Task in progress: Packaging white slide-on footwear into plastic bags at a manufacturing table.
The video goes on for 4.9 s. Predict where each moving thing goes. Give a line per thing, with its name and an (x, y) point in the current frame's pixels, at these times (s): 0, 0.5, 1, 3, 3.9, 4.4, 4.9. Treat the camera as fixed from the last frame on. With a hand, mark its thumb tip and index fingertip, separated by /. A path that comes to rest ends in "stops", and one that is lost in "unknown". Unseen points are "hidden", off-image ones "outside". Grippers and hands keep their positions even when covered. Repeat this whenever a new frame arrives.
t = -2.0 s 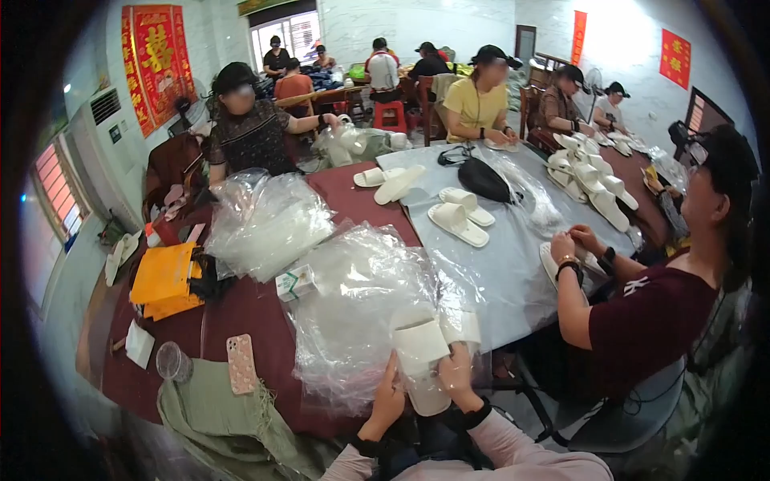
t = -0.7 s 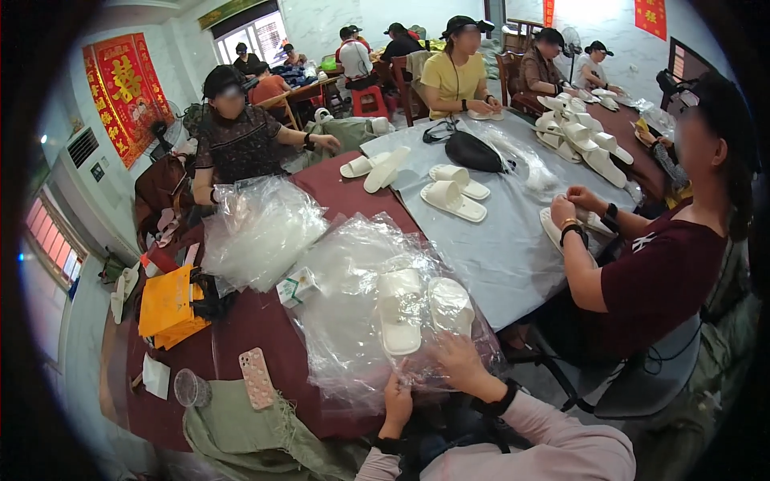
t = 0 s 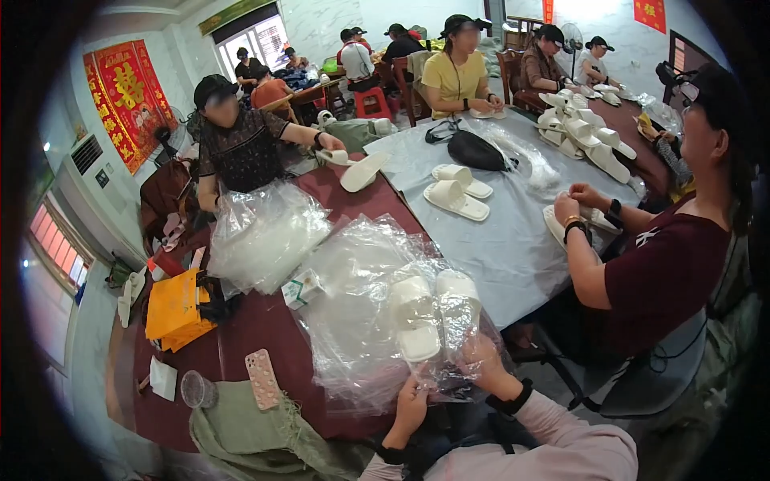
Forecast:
pair of white slides: (436, 315) (435, 318) (456, 319) hidden hidden hidden hidden
clear plastic bag: (436, 331) (433, 334) (471, 326) hidden hidden hidden hidden
pair of white slides: (571, 224) (571, 224) (571, 224) (571, 224) (487, 231) (498, 221) (491, 231)
left hand: (427, 384)/(424, 365) (428, 384)/(424, 364) (394, 419)/(385, 401) (398, 378)/(386, 359) (424, 369)/(413, 349) unknown
right hand: (459, 360)/(452, 341) (440, 396)/(445, 339) (488, 334)/(494, 318) (419, 351)/(418, 332) (472, 230)/(483, 215) (507, 220)/(515, 218) (492, 226)/(492, 217)

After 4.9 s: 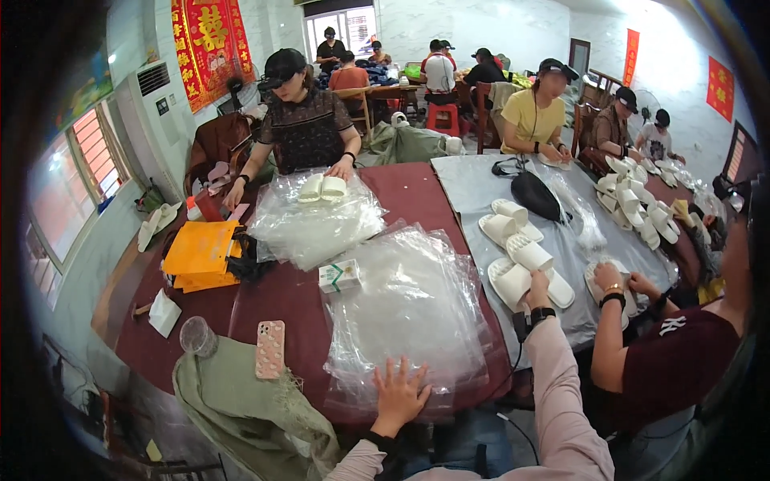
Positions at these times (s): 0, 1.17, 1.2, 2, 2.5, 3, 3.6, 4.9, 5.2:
pair of white slides: (528, 275) (461, 351) (460, 351) (444, 430) (449, 430) (485, 391) (483, 379) (466, 349) (459, 353)
clear plastic bag: hidden hidden hidden (400, 330) (406, 332) (411, 333) (422, 333) (420, 328) (419, 325)
left hand: (429, 387)/(426, 365) (396, 392)/(397, 372) (397, 391)/(399, 371) (402, 391)/(410, 369) (406, 383)/(411, 362) (430, 393)/(446, 367) (459, 405)/(478, 379) (419, 383)/(426, 358) (419, 383)/(396, 358)
right hand: (530, 271)/(531, 263) (460, 350)/(464, 346) (459, 349)/(463, 345) (452, 437)/(439, 423) (454, 438)/(442, 423) (479, 405)/(477, 387) (470, 407)/(471, 388) (460, 348)/(462, 347) (452, 346)/(453, 342)

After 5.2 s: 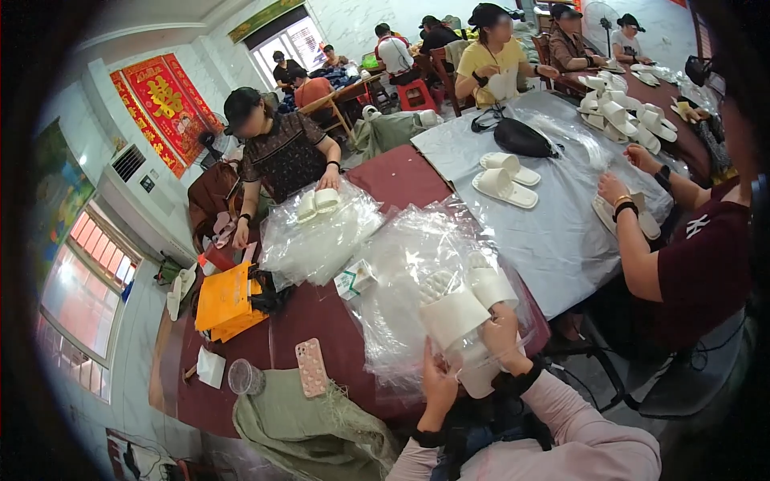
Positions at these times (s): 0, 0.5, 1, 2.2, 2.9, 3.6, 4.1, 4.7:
pair of white slides: (474, 319) (465, 320) (471, 313) (467, 311) (464, 312) (466, 303) (468, 304) (471, 300)
clear plastic bag: (443, 301) (451, 309) (460, 313) (461, 315) (462, 319) (464, 316) stops
left hand: (458, 357)/(430, 339) (434, 349)/(424, 340) (433, 351)/(434, 353) (452, 363)/(446, 348) (456, 362)/(464, 351) (462, 362)/(474, 353) (468, 369)/(473, 355) (466, 371)/(473, 363)
right hand: (481, 312)/(482, 307) (463, 339)/(467, 313) (460, 381)/(451, 355) (474, 388)/(466, 351) (469, 380)/(473, 343) (480, 349)/(492, 322) (466, 369)/(458, 343) (462, 393)/(455, 370)

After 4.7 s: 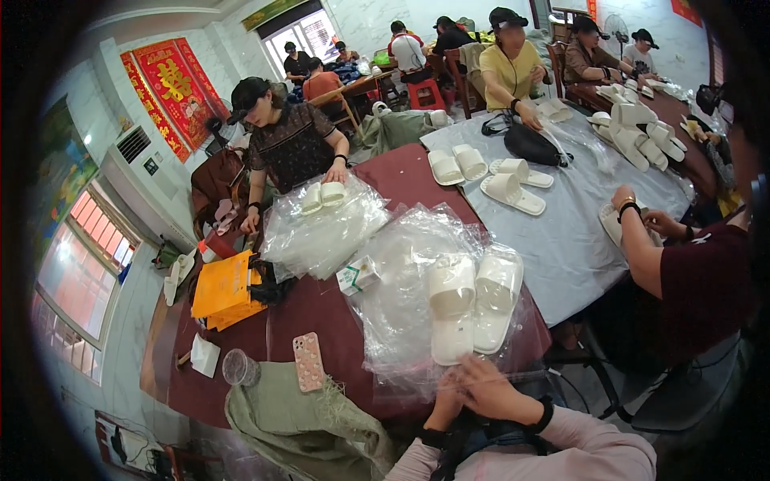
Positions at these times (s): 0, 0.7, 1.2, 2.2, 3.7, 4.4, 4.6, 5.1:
pair of white slides: (474, 303) (485, 323) (513, 304) (343, 460) hidden hidden hidden hidden
clear plastic bag: (472, 317) (485, 332) (519, 311) (343, 460) hidden hidden hidden hidden
left hand: (465, 374)/(472, 366) (492, 386)/(498, 372) (384, 413)/(359, 403) (408, 455)/(406, 453) (483, 353)/(475, 328) stops
right hand: (460, 396)/(455, 372) (503, 354)/(502, 323) (546, 337)/(552, 307) (366, 451)/(345, 441) (494, 326)/(485, 315) (526, 220)/(538, 203) (522, 219)/(533, 199) (514, 223)/(529, 202)

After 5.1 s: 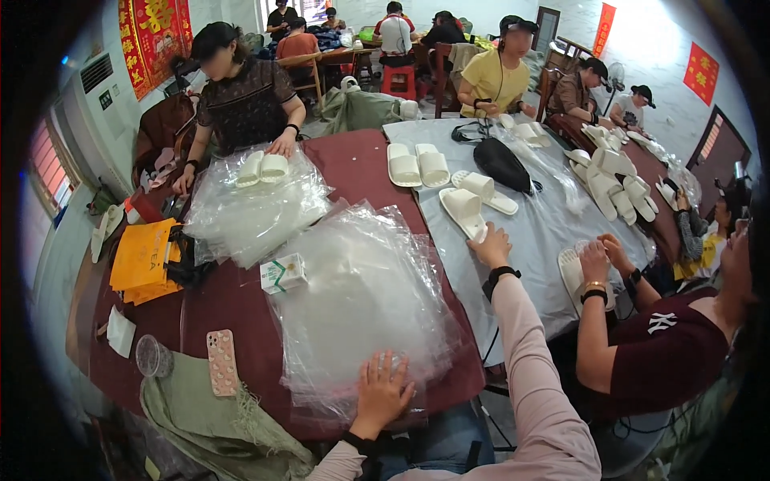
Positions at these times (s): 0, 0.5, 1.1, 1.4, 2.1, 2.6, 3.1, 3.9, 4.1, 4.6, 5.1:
pair of white slides: (474, 204) (480, 220) (521, 305) (532, 348) (413, 381) (406, 377) (416, 361) (414, 376) (412, 429) (411, 459) (395, 466)
left hand: (413, 384)/(406, 359) (414, 381)/(408, 357) (416, 376)/(423, 358) (421, 371)/(428, 355) (427, 386)/(432, 370) (416, 395)/(413, 374) (401, 392)/(405, 381) (348, 377)/(346, 355) (355, 366)/(360, 349) (371, 369)/(371, 359) (392, 378)/(392, 360)
right hand: (468, 243)/(489, 224) (485, 260)/(483, 266) (564, 354)/(513, 311) (548, 426)/(497, 371) (441, 413)/(443, 365) (413, 418)/(408, 377) (419, 378)/(419, 362) (414, 389)/(413, 358) (424, 445)/(408, 413) (430, 473)/(402, 442) (418, 479)/(388, 449)

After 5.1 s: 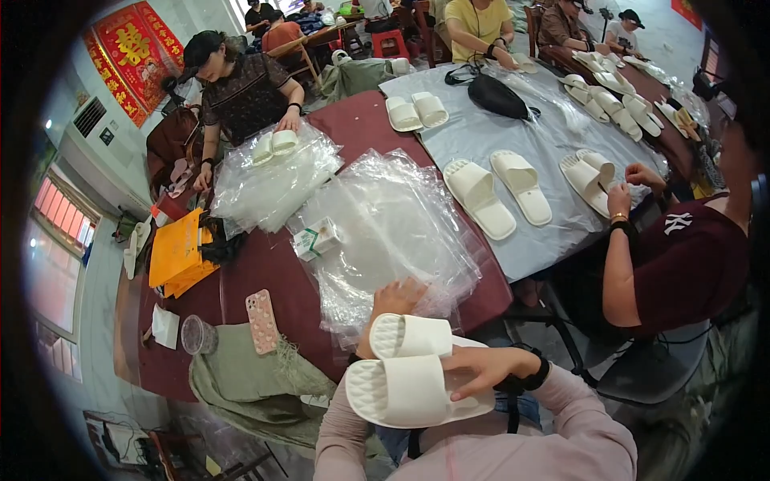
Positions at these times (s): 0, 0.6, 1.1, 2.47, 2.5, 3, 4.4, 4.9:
pair of white slides: (415, 372) (455, 298) (453, 300) (448, 305) (447, 305) (444, 293) (437, 304) (429, 375)
small white and green box: (315, 239) (313, 239) (303, 225) (314, 219) (319, 219) (339, 219) (306, 225) (306, 225)
left hand: (421, 310)/(419, 293) (331, 256)/(322, 233) (319, 234)/(293, 236) (326, 229)/(300, 222) (331, 230)/(304, 221) (343, 224)/(327, 219) (401, 336)/(396, 317) (396, 339)/(405, 313)
right hand: (451, 402)/(419, 372) (442, 313)/(445, 290) (442, 319)/(446, 298) (438, 323)/(444, 301) (437, 323)/(443, 302) (428, 314)/(436, 291) (449, 341)/(441, 308) (465, 406)/(438, 385)

